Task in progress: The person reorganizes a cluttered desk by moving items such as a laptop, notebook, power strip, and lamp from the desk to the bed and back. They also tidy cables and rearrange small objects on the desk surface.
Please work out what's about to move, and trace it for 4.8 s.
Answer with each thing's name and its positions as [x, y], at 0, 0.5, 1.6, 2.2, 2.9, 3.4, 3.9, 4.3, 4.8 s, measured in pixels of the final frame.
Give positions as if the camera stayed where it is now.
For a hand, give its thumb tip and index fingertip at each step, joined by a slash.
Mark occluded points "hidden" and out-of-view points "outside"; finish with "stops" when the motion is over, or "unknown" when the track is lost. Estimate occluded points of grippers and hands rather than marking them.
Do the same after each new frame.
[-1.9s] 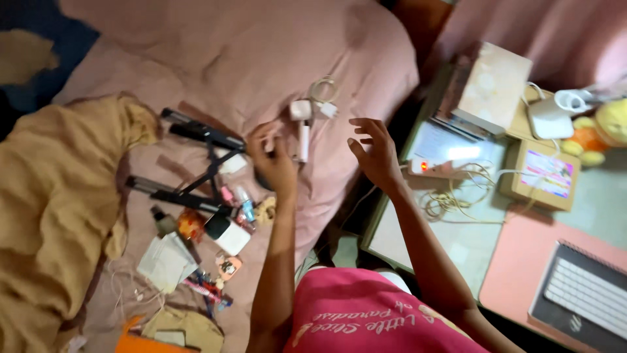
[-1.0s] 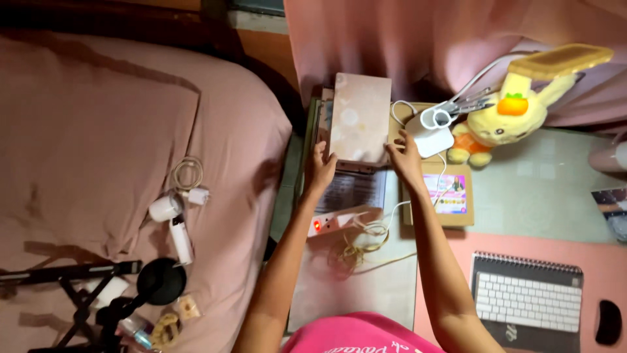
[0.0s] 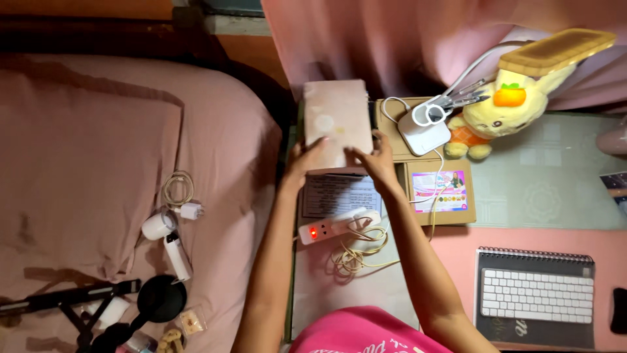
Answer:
stack of notebooks with pale floral cover: [337, 126] [325, 123] [318, 140] [313, 147] [318, 141] [327, 149] stops
small green wrapper: hidden hidden [361, 133] [356, 135] [416, 161] [466, 287] outside outside outside
left hand: [324, 142]/[320, 138] [311, 145]/[297, 136] [306, 147]/[306, 147] [303, 154]/[304, 154] [293, 162]/[281, 151] [423, 288]/[432, 277] outside outside outside
right hand: [352, 147]/[372, 131] [359, 120]/[348, 131] [332, 150]/[359, 151] [353, 143]/[364, 130] [419, 167]/[419, 159] [465, 289]/[465, 281] outside outside outside

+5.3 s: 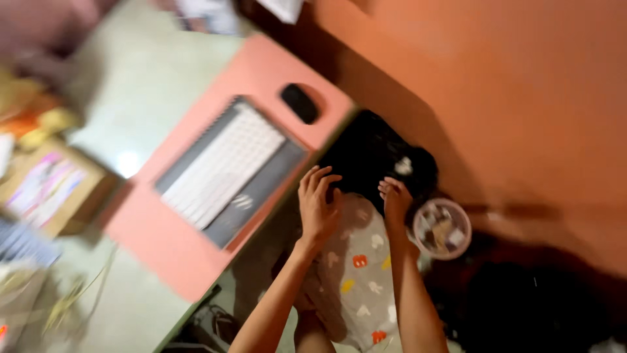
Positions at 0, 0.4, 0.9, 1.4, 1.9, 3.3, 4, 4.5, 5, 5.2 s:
left hand: [334, 190]/[337, 177] [216, 234]/[208, 223] outside outside outside outside outside outside outside outside
right hand: [388, 185]/[385, 178] [270, 180]/[265, 175] [82, 282]/[76, 279] outside outside outside outside outside outside [7, 318]/[19, 295]

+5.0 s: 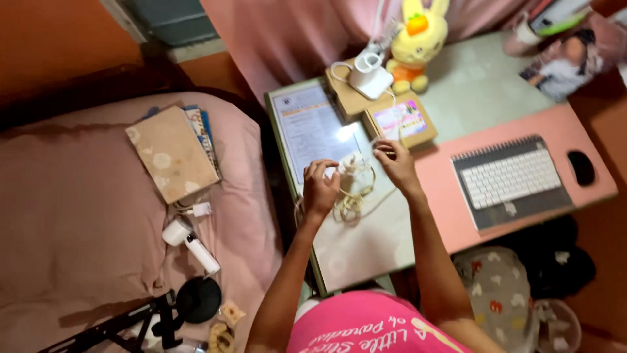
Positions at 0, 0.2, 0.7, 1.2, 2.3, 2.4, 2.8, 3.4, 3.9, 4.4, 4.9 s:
white charger with beige cable: [353, 198] [359, 192] [370, 193] [375, 196] [392, 239] [392, 239] [373, 226] [371, 223] [373, 211] [381, 218] [380, 205]
left hand: [336, 175]/[337, 167] [344, 184]/[344, 177] [349, 201]/[348, 193] [366, 210]/[361, 202] [368, 222]/[366, 213] [357, 213]/[348, 201] [356, 196]/[337, 181] [340, 190]/[330, 177] [344, 195]/[329, 181] [348, 200]/[334, 186] [352, 191]/[346, 178]
right hand: [376, 150]/[378, 142] [405, 169]/[408, 160] [431, 178]/[431, 169] [426, 161]/[424, 166] [377, 180]/[374, 163] [360, 177]/[354, 166] [349, 181]/[347, 177] [343, 181]/[340, 174] [352, 190]/[347, 185] [360, 190]/[351, 176] [396, 180]/[389, 166]

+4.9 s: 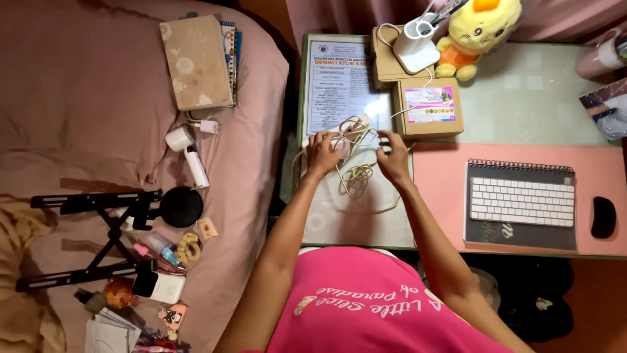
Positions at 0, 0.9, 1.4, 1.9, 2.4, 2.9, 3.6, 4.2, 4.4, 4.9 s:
white charger with beige cable: [358, 171] [361, 177] [358, 185] [362, 178] [371, 170] [376, 163] [386, 173] [367, 164] [362, 163] [365, 151]
left hand: [337, 148]/[336, 134] [350, 154]/[344, 141] [347, 161]/[344, 159] [358, 122]/[363, 124] [337, 73]/[348, 76] [321, 80]/[331, 74] [330, 55]/[347, 37] [341, 97]/[366, 84] [318, 106]/[342, 89] [298, 105]/[317, 105]
right hand: [380, 148]/[378, 132] [375, 150]/[380, 141] [384, 161]/[384, 162] [387, 164]/[382, 171] [402, 166]/[396, 166] [393, 161]/[411, 155] [410, 191]/[409, 187] [381, 133]/[388, 129] [366, 135]/[371, 129] [396, 118]/[395, 115]

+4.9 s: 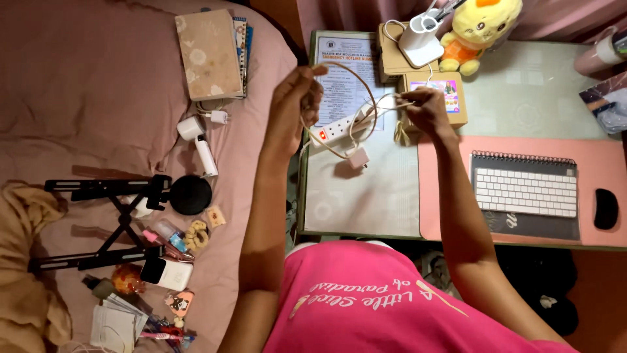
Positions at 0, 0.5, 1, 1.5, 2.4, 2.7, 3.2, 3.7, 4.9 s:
white charger with beige cable: [370, 123] [394, 104] [388, 74] [404, 45] [413, 131] [359, 153] [360, 146] [366, 142] [390, 130]
left hand: [309, 71]/[327, 72] [321, 81]/[336, 87] [319, 92]/[332, 95] [306, 108]/[320, 121] [371, 129]/[367, 132] [351, 114]/[358, 129] [352, 124]/[359, 133] [342, 133]/[346, 152] [361, 159]/[366, 169]
right hand: [400, 99]/[399, 96] [426, 76]/[429, 75] [418, 57]/[416, 62] [463, 22]/[458, 19] [454, 106]/[447, 103] [442, 133]/[440, 131] [389, 158]/[395, 148] [376, 133]/[372, 120] [408, 127]/[405, 141]

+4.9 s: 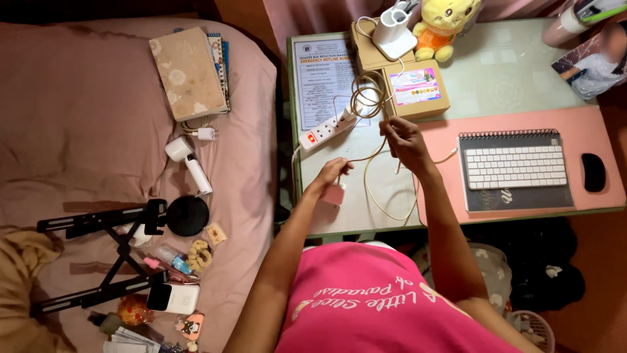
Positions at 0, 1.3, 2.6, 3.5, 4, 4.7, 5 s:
white charger with beige cable: [368, 127] [347, 153] [322, 143] [348, 142] [336, 135] [345, 130] [341, 138]
left hand: [346, 159]/[352, 168] [351, 163]/[355, 152] [299, 107]/[298, 128] [331, 119]/[349, 128] [313, 102]/[340, 103] [324, 105]/[356, 118] [316, 97]/[341, 109]
right hand: [383, 123]/[383, 136] [360, 133]/[354, 142] [334, 169]/[331, 161] [370, 139]/[356, 149] [349, 161]/[343, 162] [347, 170]/[347, 151] [353, 147]/[348, 152]

